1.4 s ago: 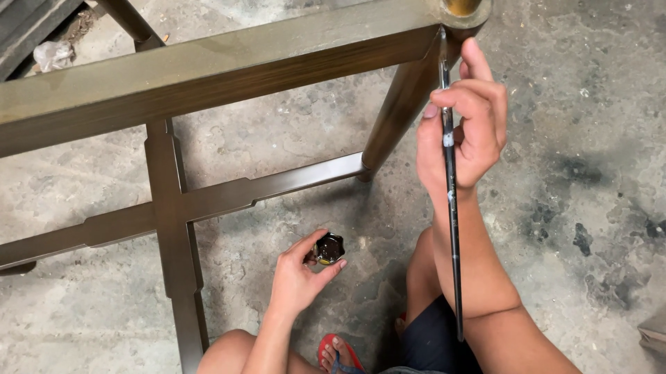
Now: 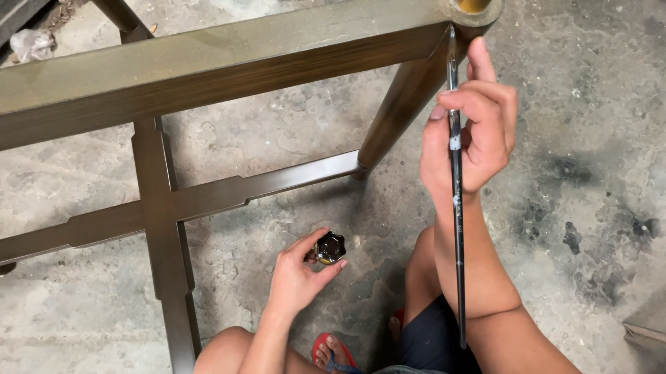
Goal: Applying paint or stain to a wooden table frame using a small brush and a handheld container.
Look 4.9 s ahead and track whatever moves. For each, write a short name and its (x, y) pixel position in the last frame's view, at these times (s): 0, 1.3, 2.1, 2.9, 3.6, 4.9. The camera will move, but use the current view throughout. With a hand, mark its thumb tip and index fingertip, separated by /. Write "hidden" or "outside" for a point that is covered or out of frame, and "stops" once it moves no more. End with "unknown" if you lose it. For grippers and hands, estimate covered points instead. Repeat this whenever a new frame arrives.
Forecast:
right hand: (451, 102)/(439, 97) (450, 102)/(439, 101) (449, 106)/(435, 102) (449, 107)/(434, 105) stops

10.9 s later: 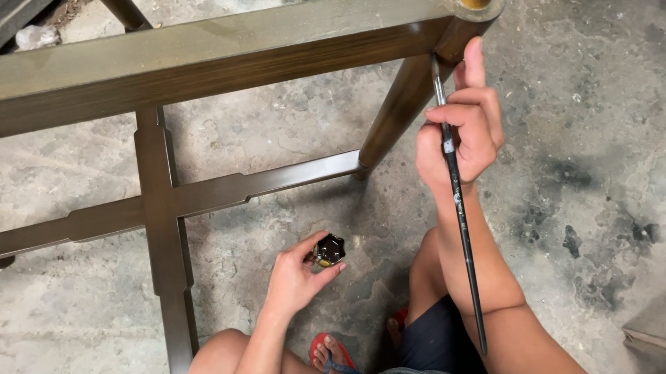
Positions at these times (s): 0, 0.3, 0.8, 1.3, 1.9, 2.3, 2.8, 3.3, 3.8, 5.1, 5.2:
long black paintbrush: (459, 204) (457, 202) (552, 244) (459, 204) (421, 189) (425, 198) (434, 212) (427, 209) (430, 186) (463, 170) (456, 171)
small yellow can of dark stain: (329, 250) (329, 250) (327, 239) (325, 221) (319, 221) (326, 221) (324, 220) (324, 222) (324, 222) (326, 234) (329, 238)
left hand: (344, 266)/(329, 232) (344, 267)/(329, 233) (341, 253)/(327, 221) (340, 236)/(323, 207) (329, 236)/(317, 208) (331, 236)/(322, 203) (329, 235)/(322, 202) (327, 237)/(323, 204) (329, 236)/(323, 204) (335, 248)/(327, 223) (337, 252)/(332, 227)
right hand: (450, 113)/(429, 117) (452, 111)/(431, 115) (507, 162)/(518, 155) (402, 185)/(407, 184) (386, 188)/(391, 188) (378, 202)/(381, 199) (355, 215)/(356, 217) (350, 215)/(353, 218) (370, 201)/(368, 200) (422, 176)/(434, 176) (409, 181)/(419, 181)

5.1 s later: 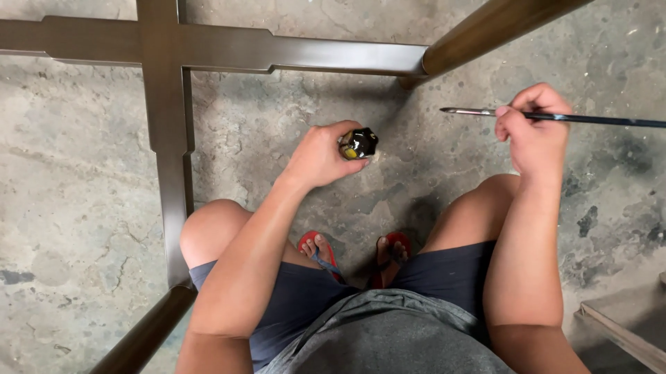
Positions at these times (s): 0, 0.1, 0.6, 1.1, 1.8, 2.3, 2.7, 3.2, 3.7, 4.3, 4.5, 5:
long black paintbrush: (557, 117) (547, 116) (411, 100) (400, 113) (453, 149) (497, 140) (448, 134) stops
small yellow can of dark stain: (358, 143) (360, 149) (357, 172) (350, 195) (360, 190) (336, 227) (307, 281) (293, 287) (305, 282) (309, 273) stops
left hand: (364, 162)/(363, 131) (365, 167)/(367, 137) (361, 194)/(363, 155) (344, 214)/(354, 167) (357, 213)/(364, 166) (340, 249)/(330, 200) (309, 281)/(298, 254) (294, 275)/(280, 260) (298, 265)/(293, 253) (301, 250)/(299, 245) (305, 256)/(299, 245) (307, 255)/(302, 244)
right hand: (498, 108)/(516, 113) (479, 109)/(492, 114) (370, 124)/(398, 79) (354, 111)/(396, 78) (387, 136)/(387, 126) (434, 100)/(433, 99) (415, 106)/(412, 104) stops

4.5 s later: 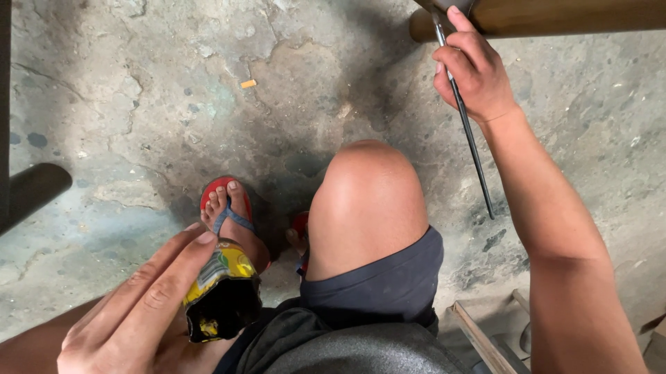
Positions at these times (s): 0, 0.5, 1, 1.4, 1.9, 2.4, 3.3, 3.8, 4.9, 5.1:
long black paintbrush: (464, 114) (461, 114) (462, 115) (461, 117) (460, 116) (457, 115) (457, 116) (455, 115) (416, 69) (413, 72)
small yellow can of dark stain: (223, 291) (225, 286) (220, 286) (218, 287) (221, 291) (220, 291) (221, 292) (224, 292) (202, 320) (201, 322)
left hand: (218, 251)/(211, 231) (222, 250)/(218, 231) (220, 256)/(213, 228) (217, 255)/(211, 229) (211, 270)/(209, 238) (208, 280)/(211, 236) (217, 267)/(215, 237) (213, 276)/(215, 237) (207, 304)/(193, 265) (213, 304)/(192, 264)
right hand: (443, 59)/(439, 55) (443, 60)/(439, 56) (443, 60)/(438, 56) (441, 59)/(437, 55) (441, 59)/(436, 54) (438, 58)/(435, 53) (436, 57)/(434, 54) (435, 57)/(432, 53) (431, 75)/(425, 10) (431, 78)/(423, 12)

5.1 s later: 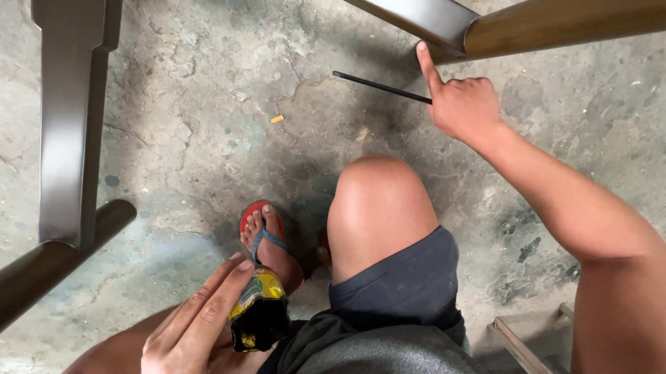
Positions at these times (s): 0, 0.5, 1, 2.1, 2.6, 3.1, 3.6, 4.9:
long black paintbrush: (421, 98) (422, 96) (423, 93) (313, 131) (237, 179) (121, 184) (233, 196) (235, 357)
small yellow can of dark stain: (259, 310) (257, 312) (256, 313) outside outside outside outside outside
left hand: (267, 297)/(251, 264) (251, 302)/(249, 265) (259, 301)/(250, 263) outside outside outside outside outside
right hand: (438, 101)/(423, 48) (438, 99)/(423, 47) (438, 97)/(427, 43) (277, 145)/(277, 132) (185, 218)/(183, 211) (70, 185)/(73, 183) (185, 211)/(197, 205) (168, 330)/(175, 331)

